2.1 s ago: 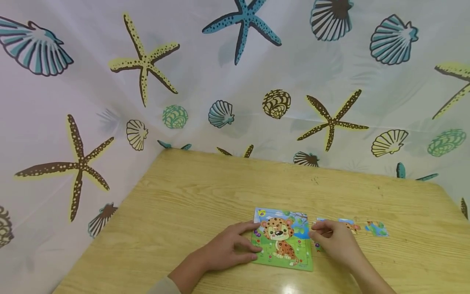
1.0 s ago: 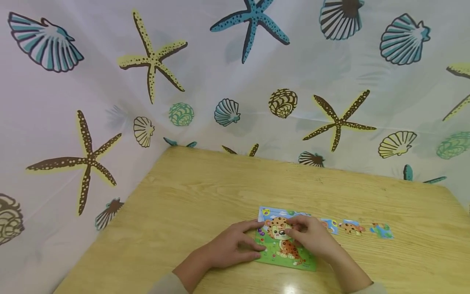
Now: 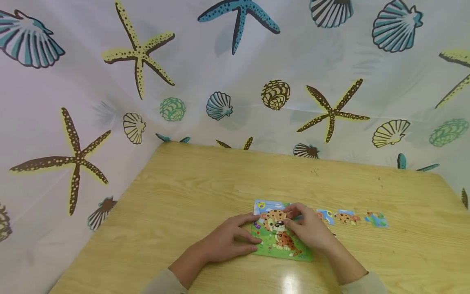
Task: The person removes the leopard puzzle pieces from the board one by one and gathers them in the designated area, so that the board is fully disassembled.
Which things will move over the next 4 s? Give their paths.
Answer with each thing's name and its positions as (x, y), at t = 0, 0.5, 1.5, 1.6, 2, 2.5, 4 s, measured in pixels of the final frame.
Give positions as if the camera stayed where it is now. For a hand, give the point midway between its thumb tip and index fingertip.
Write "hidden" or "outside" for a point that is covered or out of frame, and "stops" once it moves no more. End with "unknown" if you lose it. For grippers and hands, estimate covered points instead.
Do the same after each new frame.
leopard nose puzzle piece: (280, 225) (288, 226) (316, 229) (318, 229) (331, 230) (345, 233) (349, 235)
right hand: (266, 209) (274, 209) (299, 214) (302, 215) (313, 217) (325, 217) (327, 221)

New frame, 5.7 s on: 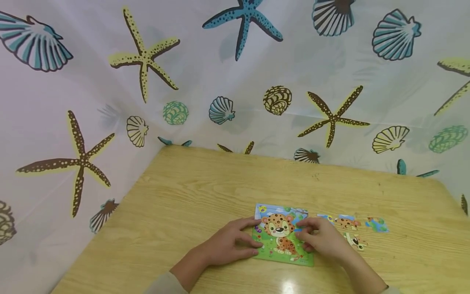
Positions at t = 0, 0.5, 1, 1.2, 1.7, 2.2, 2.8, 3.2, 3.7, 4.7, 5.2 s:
blue and green puzzle piece: (297, 233) (297, 233) (297, 233) (297, 233) (300, 231) (300, 231) (300, 231) (299, 232) (297, 234) (321, 234) (337, 237)
right hand: (277, 222) (273, 223) (274, 224) (275, 223) (281, 218) (282, 220) (282, 220) (283, 221) (280, 220) (303, 220) (316, 225)

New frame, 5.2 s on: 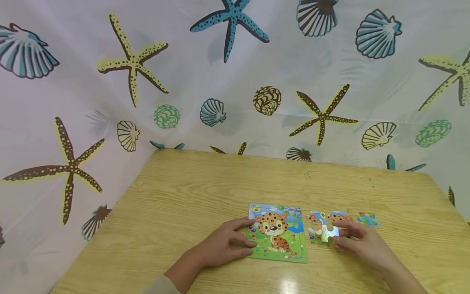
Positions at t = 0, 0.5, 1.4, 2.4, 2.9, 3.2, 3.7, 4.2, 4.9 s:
blue and green puzzle piece: (330, 234) (353, 231) (374, 232) (377, 238) (373, 237) (374, 238) stops
right hand: (310, 222) (329, 215) (349, 219) (347, 226) (346, 220) (337, 220) (317, 219) (302, 220) (283, 220)

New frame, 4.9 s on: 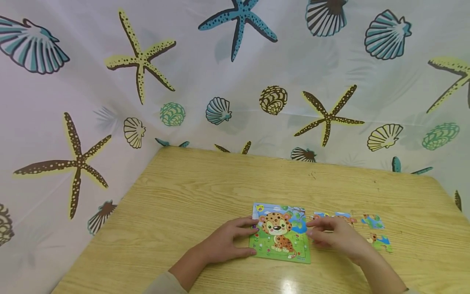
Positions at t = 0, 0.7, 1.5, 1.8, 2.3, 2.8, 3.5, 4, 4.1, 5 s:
green grass corner puzzle piece: (263, 245) (263, 245) (263, 245) (262, 244) (263, 242) (270, 241) (281, 240) (300, 243) (306, 245) (322, 255)
right hand: (287, 220) (267, 222) (250, 226) (248, 228) (249, 223) (260, 223) (270, 225) (288, 230) (293, 232) (302, 240)

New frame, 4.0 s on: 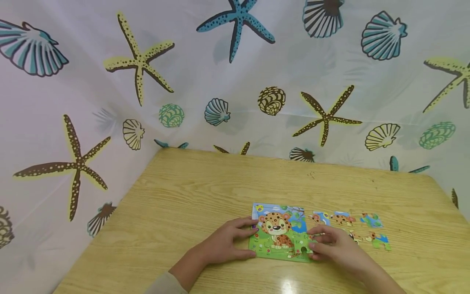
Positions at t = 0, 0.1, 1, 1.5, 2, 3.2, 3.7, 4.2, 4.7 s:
green grass corner puzzle piece: (300, 243) (305, 244) (321, 254) stops
right hand: (288, 229) (292, 231) (302, 240) (302, 239) (294, 234) (266, 230) stops

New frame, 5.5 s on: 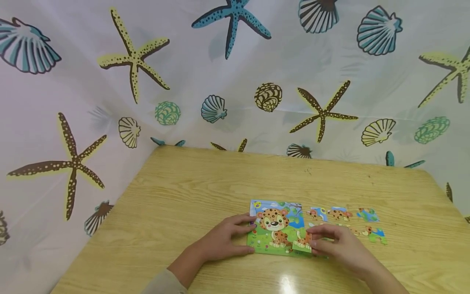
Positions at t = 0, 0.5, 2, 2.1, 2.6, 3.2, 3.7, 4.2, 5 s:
leopard paws puzzle piece: (302, 242) (319, 249) (351, 250) (351, 250) (352, 252) hidden hidden (356, 249) (356, 249)
right hand: (289, 226) (304, 234) (328, 235) (328, 235) (329, 232) (301, 228) (283, 222) (275, 222) (273, 225)

